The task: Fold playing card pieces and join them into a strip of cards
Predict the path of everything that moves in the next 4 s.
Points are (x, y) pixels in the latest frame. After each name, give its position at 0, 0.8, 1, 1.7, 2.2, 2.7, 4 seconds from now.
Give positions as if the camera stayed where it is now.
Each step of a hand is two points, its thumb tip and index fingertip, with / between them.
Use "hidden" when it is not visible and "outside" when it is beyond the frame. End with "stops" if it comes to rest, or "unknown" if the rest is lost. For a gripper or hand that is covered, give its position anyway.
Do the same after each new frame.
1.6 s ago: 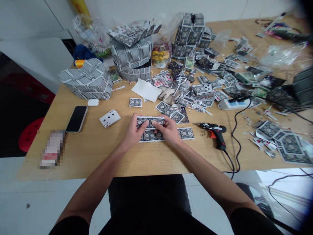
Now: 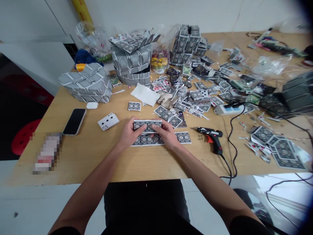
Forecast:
left hand: (147, 125)/(140, 125) (142, 120)/(138, 123) (142, 120)/(138, 122) (140, 122)/(135, 122) (144, 126)/(142, 117) (148, 130)/(144, 119) (144, 128)/(140, 120)
right hand: (151, 126)/(150, 124) (156, 123)/(155, 125) (157, 122)/(156, 125) (156, 122)/(154, 123) (157, 119)/(155, 117) (157, 119)/(156, 114) (153, 123)/(152, 123)

